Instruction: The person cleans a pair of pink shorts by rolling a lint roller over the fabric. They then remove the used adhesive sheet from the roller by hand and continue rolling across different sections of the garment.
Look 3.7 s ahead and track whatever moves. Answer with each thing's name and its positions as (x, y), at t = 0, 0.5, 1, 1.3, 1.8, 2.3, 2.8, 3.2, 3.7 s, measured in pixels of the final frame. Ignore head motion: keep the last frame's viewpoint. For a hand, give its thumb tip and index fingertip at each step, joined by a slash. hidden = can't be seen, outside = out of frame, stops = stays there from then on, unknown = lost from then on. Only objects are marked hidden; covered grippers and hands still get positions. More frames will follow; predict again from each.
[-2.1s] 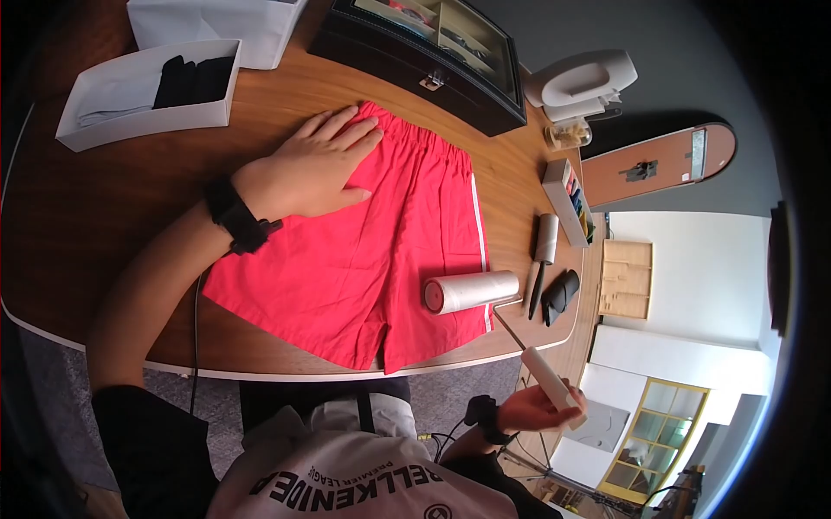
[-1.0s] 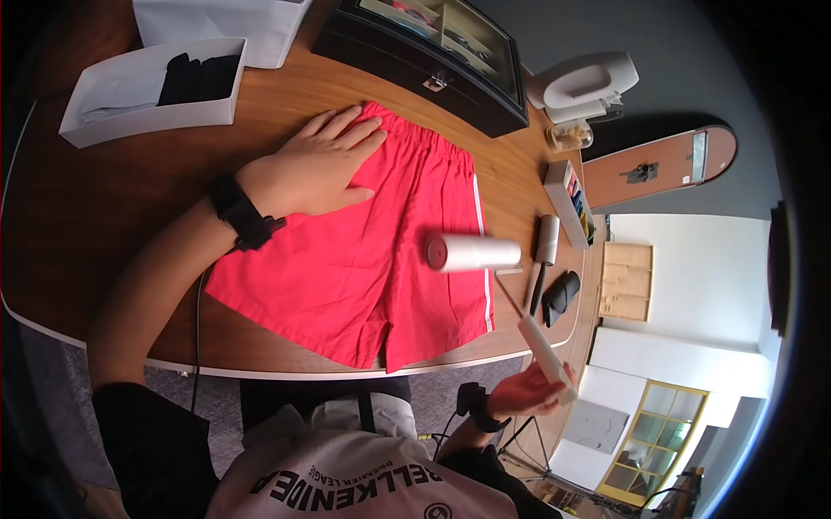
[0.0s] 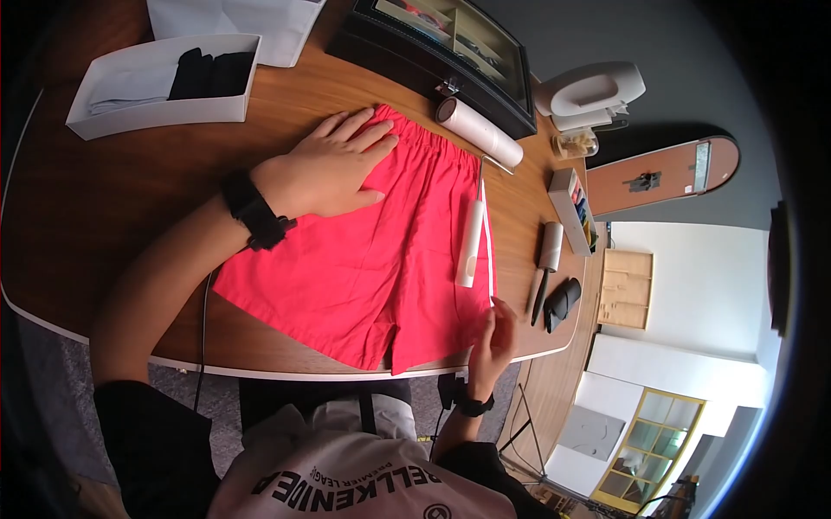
large lint roller with white handle: (480, 132) (480, 132) (480, 132) (480, 132) (514, 154) (527, 204) (566, 315) (531, 258) (507, 184)
right hand: (486, 311)/(494, 298) (459, 320)/(482, 293) (454, 288)/(477, 254) (455, 276)/(479, 243) (483, 300)/(511, 267) (501, 340)/(522, 318) (561, 409)/(559, 388) (536, 372)/(539, 361) (496, 321)/(515, 308)

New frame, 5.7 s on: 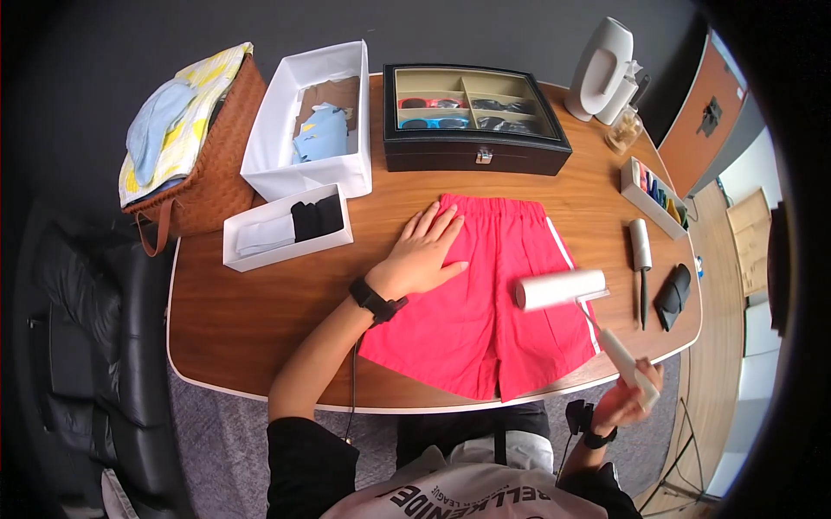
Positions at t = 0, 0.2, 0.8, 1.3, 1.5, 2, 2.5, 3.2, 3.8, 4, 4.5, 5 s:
large lint roller with white handle: (561, 288) (546, 229) (562, 299) (557, 269) (548, 235) (554, 264) (558, 291) (544, 217) (550, 257) (542, 212) (543, 210) (551, 255)
right hand: (639, 402)/(643, 371) (607, 347)/(618, 330) (645, 400)/(651, 371) (601, 344)/(607, 325) (576, 335)/(589, 310) (601, 357)/(616, 339) (618, 373)/(621, 349) (594, 345)/(606, 328) (591, 351)/(600, 334) (560, 339)/(574, 311) (566, 347)/(586, 321) (596, 369)/(610, 347)

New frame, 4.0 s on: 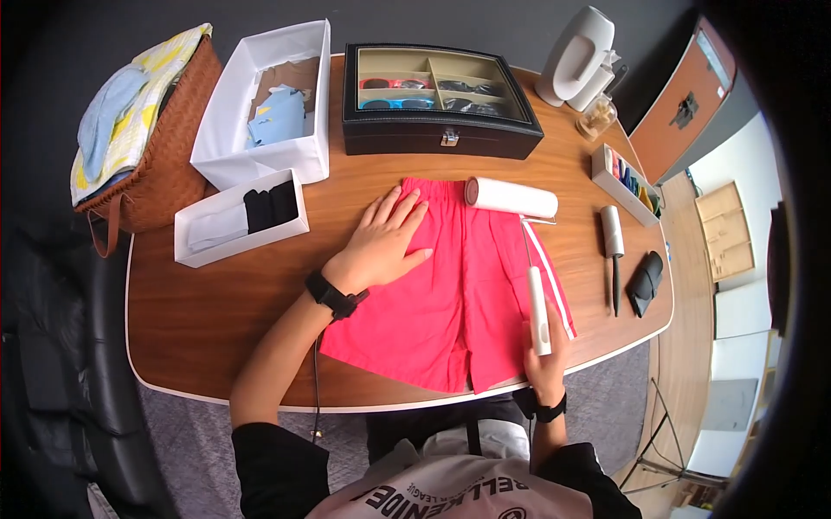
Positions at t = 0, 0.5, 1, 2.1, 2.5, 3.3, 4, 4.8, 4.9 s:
large lint roller with white handle: (512, 197) (512, 195) (522, 242) (520, 229) (522, 228) (532, 269) (520, 219) (531, 247) (521, 210)
right hand: (532, 329)/(546, 300) (538, 336)/(559, 310) (572, 359)/(586, 337) (528, 336)/(551, 307) (533, 336)/(555, 310) (565, 356)/(577, 339) (575, 350)/(586, 334) (563, 349)/(577, 336) (548, 332)/(564, 315)

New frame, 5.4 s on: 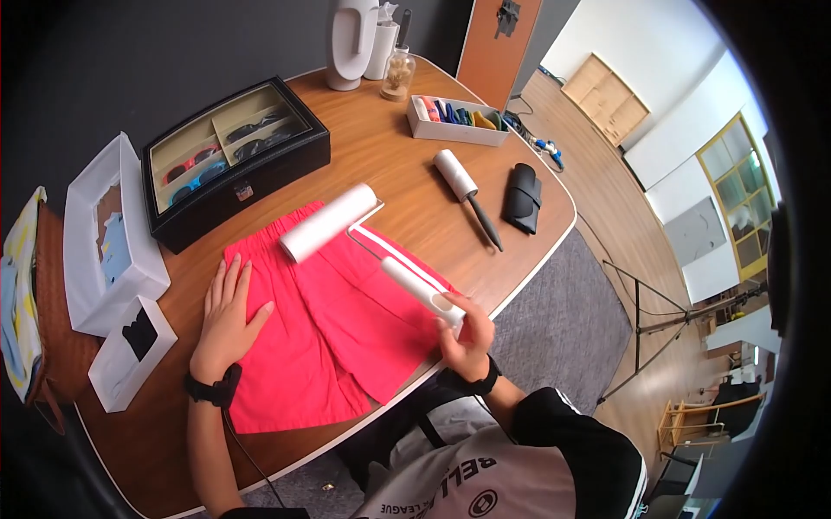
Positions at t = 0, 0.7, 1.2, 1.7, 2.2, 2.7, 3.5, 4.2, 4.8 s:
large lint roller with white handle: (330, 222) (368, 272) (331, 225) (400, 290) (329, 219) (356, 249) (323, 221) (391, 324) (313, 204)
right hand: (435, 316)/(448, 292) (487, 352)/(500, 318) (442, 315)/(456, 292) (530, 379)/(536, 337) (425, 318)/(438, 291) (459, 330)/(476, 306) (409, 316)/(415, 288) (505, 384)/(510, 340) (404, 315)/(409, 288)

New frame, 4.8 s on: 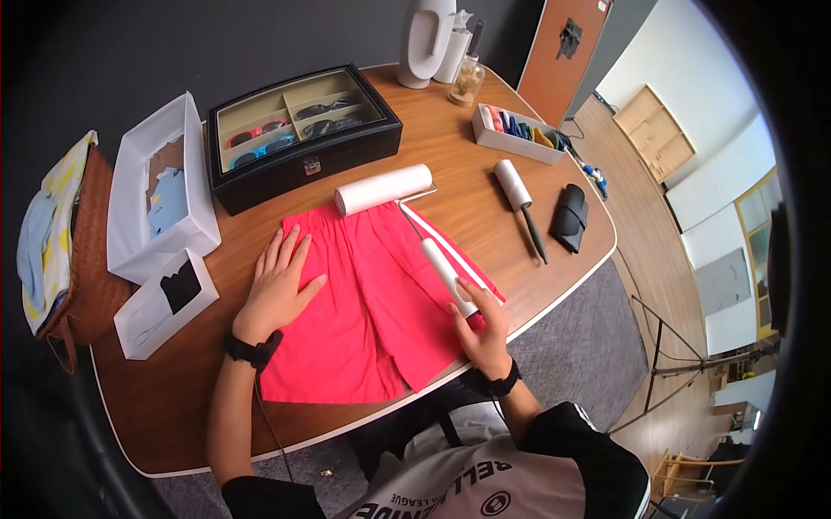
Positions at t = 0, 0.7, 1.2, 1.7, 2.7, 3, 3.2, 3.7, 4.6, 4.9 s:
large lint roller with white handle: (384, 188) (432, 271) (392, 204) (373, 170) (380, 178) (390, 188) (403, 217) (405, 217) (412, 236) (400, 228)
right hand: (454, 307)/(464, 281) (533, 360)/(541, 330) (464, 318)/(477, 300) (444, 314)/(442, 303) (439, 314)/(441, 287) (451, 309)/(452, 293) (457, 313)/(459, 300) (445, 324)/(451, 298) (508, 288)/(526, 275) (444, 249)/(452, 218)

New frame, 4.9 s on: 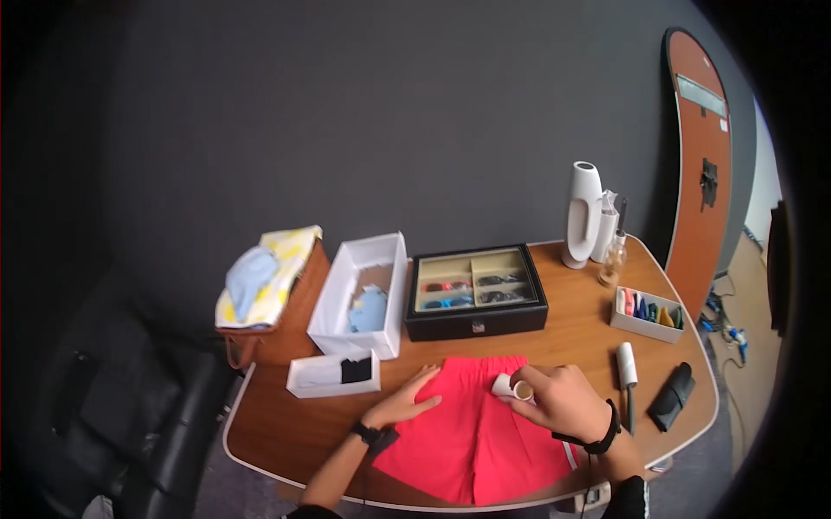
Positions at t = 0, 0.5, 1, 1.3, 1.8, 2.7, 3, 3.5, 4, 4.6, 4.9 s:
large lint roller with white handle: (508, 387) (520, 407) (560, 393) (561, 400) (552, 369) (536, 422) (523, 422) (509, 355) (514, 391) (534, 422) (501, 378)
left hand: (440, 402)/(440, 371) (405, 464)/(387, 435) (426, 439)/(415, 408) (480, 432)/(483, 395) (479, 428)/(472, 392) (472, 409)/(473, 377) (469, 409)/(472, 377) (473, 408)/(468, 377) (462, 411)/(462, 383) (466, 408)/(462, 380) (473, 407)/(467, 377)
right hand: (515, 402)/(527, 386) (554, 413)/(552, 396) (556, 444)/(549, 423) (551, 457)/(543, 437) (547, 419)/(539, 398) (564, 453)/(551, 436) (554, 424)/(546, 409) (540, 365)/(535, 351) (546, 393)/(547, 385) (541, 377)/(543, 365) (536, 361)/(532, 336)

